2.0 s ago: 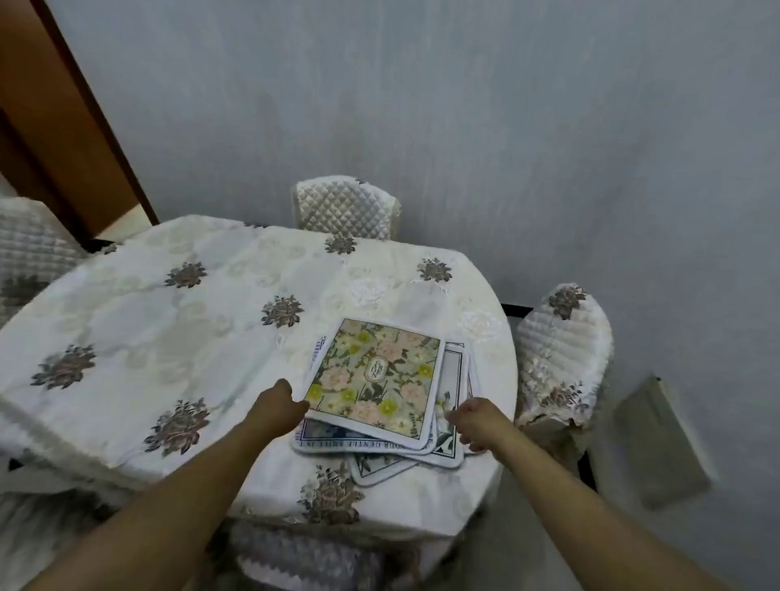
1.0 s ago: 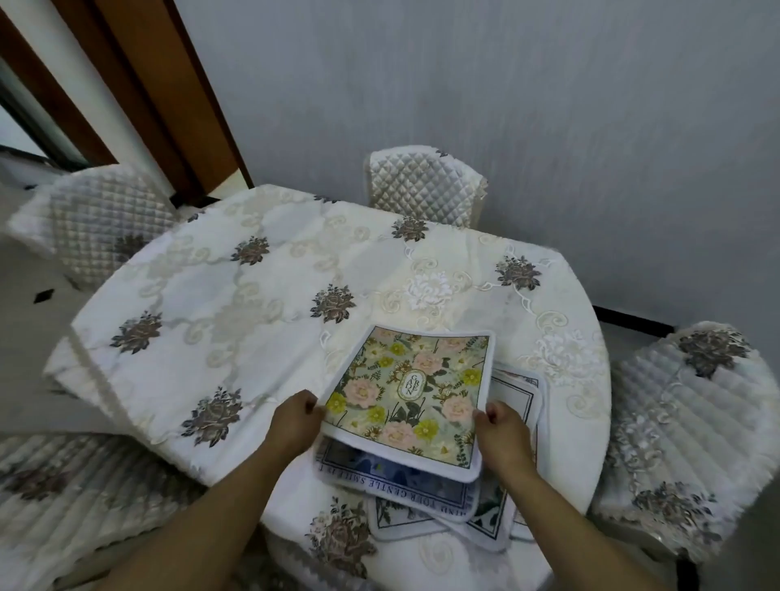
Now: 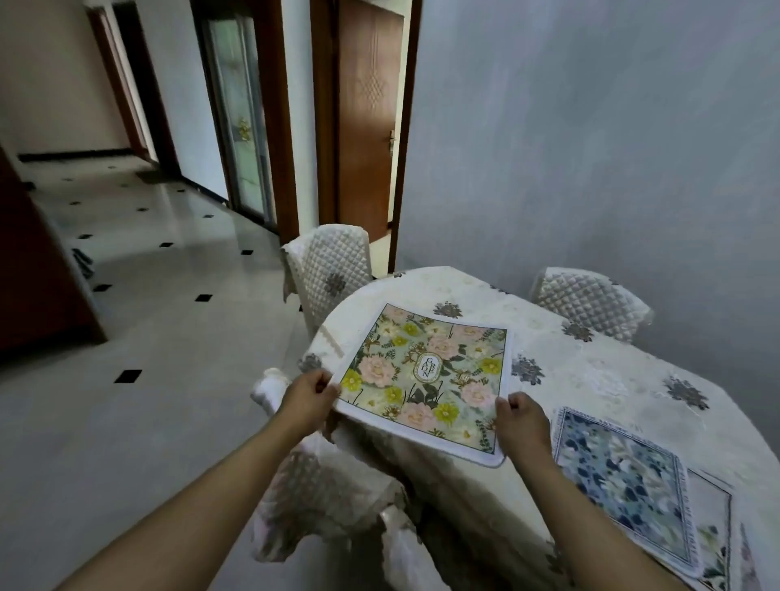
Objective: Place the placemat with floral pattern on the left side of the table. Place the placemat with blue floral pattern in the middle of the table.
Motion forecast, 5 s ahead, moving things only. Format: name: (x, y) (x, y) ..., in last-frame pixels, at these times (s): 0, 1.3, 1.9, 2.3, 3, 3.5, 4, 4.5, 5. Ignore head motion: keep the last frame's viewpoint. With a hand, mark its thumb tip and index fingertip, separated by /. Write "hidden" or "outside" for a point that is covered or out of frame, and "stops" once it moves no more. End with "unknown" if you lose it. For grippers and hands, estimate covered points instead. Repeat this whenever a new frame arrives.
green placemat with peach and yellow flowers: (428, 369) (297, 223) (332, 206) (362, 218) (407, 283) (406, 310) (405, 304) (413, 308) (413, 308)
left hand: (337, 384)/(332, 393) (255, 222)/(252, 225) (299, 201)/(296, 202) (342, 200)/(339, 201) (407, 250)/(404, 249) (407, 273)/(406, 271) (401, 267)/(407, 266) (401, 213)/(410, 216) (309, 215)/(320, 217)
right hand: (503, 401)/(513, 420) (325, 241)/(321, 248) (345, 216)/(341, 219) (348, 224)/(340, 225) (376, 279)/(367, 275) (374, 303)/(369, 301) (370, 284)/(366, 290) (356, 213)/(352, 218) (242, 198)/(237, 202)

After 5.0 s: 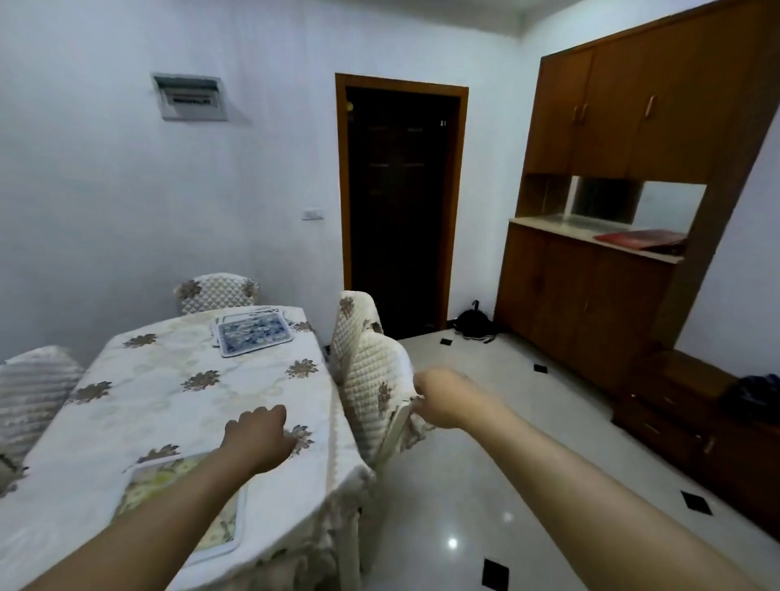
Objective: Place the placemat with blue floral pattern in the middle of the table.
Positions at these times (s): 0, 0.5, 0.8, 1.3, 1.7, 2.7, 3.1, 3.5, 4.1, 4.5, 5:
blue floral placemat: (253, 333) (253, 333) (253, 333) (253, 333) (253, 333) (253, 333) (253, 333) (257, 329) (256, 341) (263, 330) (307, 305)
left hand: (291, 435)/(277, 426) (398, 392)/(381, 384) (426, 342)/(412, 336) (422, 295)/(412, 291) (389, 287)/(377, 286) (328, 287)/(318, 290) (306, 300)/(299, 304) (292, 313)/(294, 314) (286, 324)/(287, 321) (287, 318)/(290, 319) (333, 301)/(334, 298)
right hand: (410, 400)/(420, 397) (506, 370)/(512, 367) (496, 321)/(503, 322) (466, 278)/(471, 279) (418, 260)/(420, 260) (322, 255)/(320, 255) (284, 274)/(280, 276) (250, 303)/(241, 306) (227, 324)/(218, 327) (229, 316)/(231, 310) (286, 286)/(284, 281)

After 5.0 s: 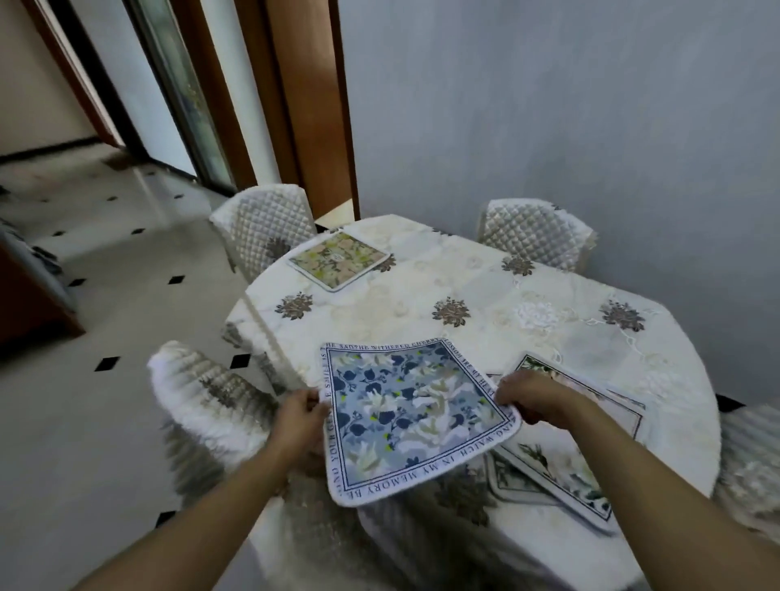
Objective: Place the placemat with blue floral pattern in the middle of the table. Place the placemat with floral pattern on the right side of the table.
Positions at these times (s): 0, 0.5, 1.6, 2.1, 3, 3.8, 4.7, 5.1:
blue floral placemat: (408, 408) (347, 346) (336, 335) (332, 344) (330, 346) (323, 343) stops
left hand: (326, 403)/(329, 407) (266, 304)/(260, 308) (305, 294)/(297, 287) (302, 305)/(295, 299) (295, 315)/(295, 314) (335, 330)/(340, 319) (509, 463)/(505, 437) (668, 525)/(653, 491)
right hand: (500, 405)/(512, 401) (410, 391)/(420, 400) (350, 368)/(340, 365) (342, 376)/(340, 381) (339, 374)/(341, 380) (400, 424)/(413, 434) outside outside

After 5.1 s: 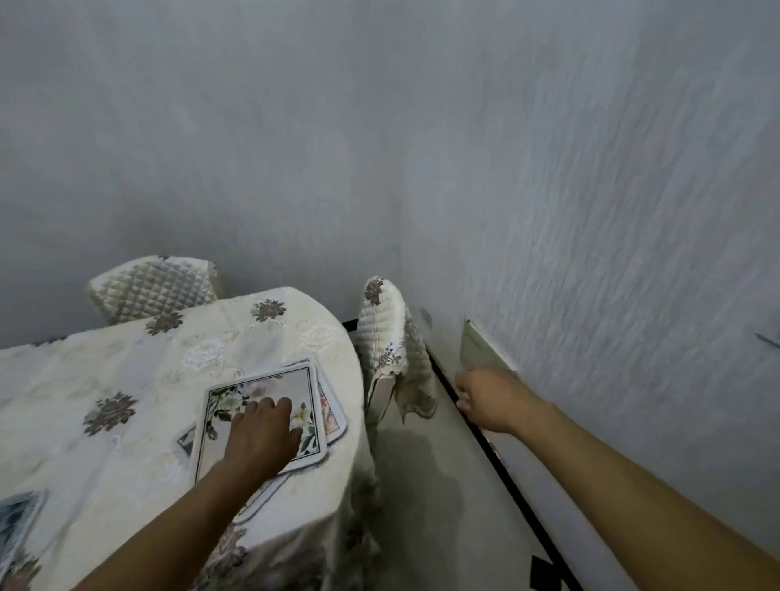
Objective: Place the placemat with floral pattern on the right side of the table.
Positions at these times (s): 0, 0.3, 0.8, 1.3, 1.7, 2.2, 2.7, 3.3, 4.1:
white placemat with corner flowers and cursive lettering: (258, 412) (258, 412) (258, 412) (258, 412) (258, 412) (258, 412) (258, 412) (260, 412) (221, 331)
left hand: (300, 426)/(287, 415) (331, 394)/(317, 390) (344, 319)/(331, 320) (313, 313)/(299, 319) (305, 340)/(295, 351) (313, 323)/(314, 328) (318, 325)/(317, 336) (302, 365)/(313, 372) (271, 308)/(281, 299)
right hand: (461, 397)/(474, 400) (470, 344)/(477, 344) (427, 266)/(431, 263) (338, 250)/(335, 248) (286, 271)/(279, 271) (264, 275)/(257, 276) (264, 300)/(257, 302) (219, 377)/(205, 385) (175, 301)/(178, 297)

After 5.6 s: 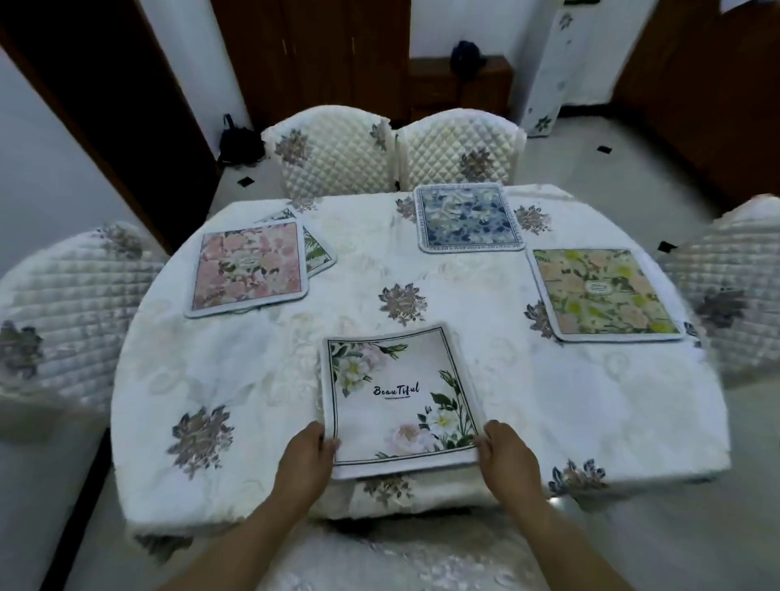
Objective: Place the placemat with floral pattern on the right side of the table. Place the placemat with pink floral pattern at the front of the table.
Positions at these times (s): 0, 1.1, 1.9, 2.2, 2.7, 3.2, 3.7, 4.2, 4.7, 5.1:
white placemat with corner flowers and cursive lettering: (396, 394) (387, 407) stops
left hand: (334, 438)/(323, 453) (290, 483)/(280, 475) outside outside outside outside/(3, 244) (63, 244)/(80, 235) (109, 225)/(130, 217) (145, 231)/(164, 222) (198, 229)/(217, 227)
right hand: (482, 437)/(492, 449) (427, 455)/(427, 442) (126, 437)/(149, 414) (82, 383)/(104, 366) (49, 318)/(72, 311) (40, 299)/(67, 298) (93, 295)/(113, 293) (86, 285)/(101, 286) (108, 296)/(119, 294) (177, 298)/(191, 304)

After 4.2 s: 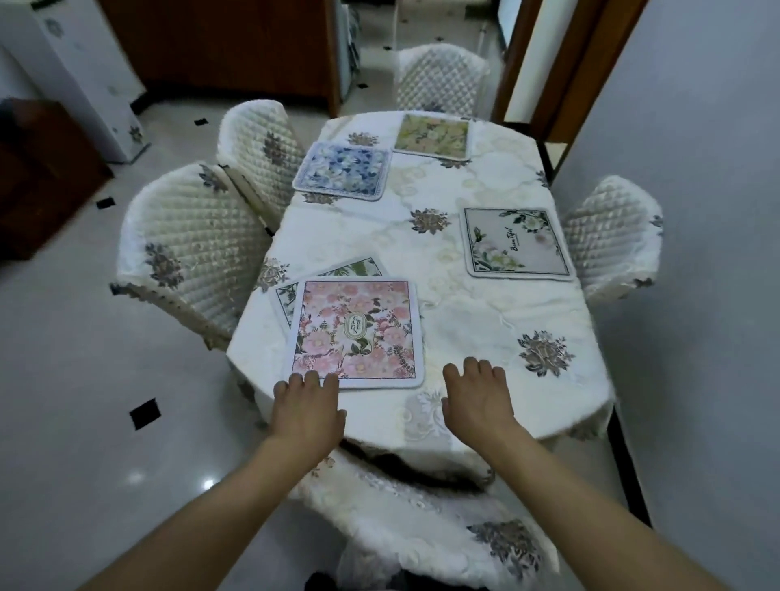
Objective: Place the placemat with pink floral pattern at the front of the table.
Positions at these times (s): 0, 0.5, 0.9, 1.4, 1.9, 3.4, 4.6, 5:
pink floral placemat: (356, 328) (356, 328) (355, 328) (355, 332) (375, 332) (456, 364) (447, 358) (441, 364)
white wildflower placemat with block lettering: (347, 271) (347, 271) (347, 271) (347, 271) (347, 271) (352, 288) (338, 245) (338, 245)
left hand: (342, 408)/(328, 385) (343, 379)/(329, 360) (305, 363)/(303, 347) (304, 350)/(288, 344) (323, 343)/(322, 341) (309, 281)/(304, 290) (377, 375)/(373, 385) (368, 388)/(366, 395)
right hand: (453, 400)/(456, 382) (444, 405)/(447, 386) (419, 369)/(424, 359) (400, 368)/(419, 365) (437, 371)/(440, 373) (521, 416)/(527, 419) (510, 412)/(512, 423) (506, 416)/(519, 426)

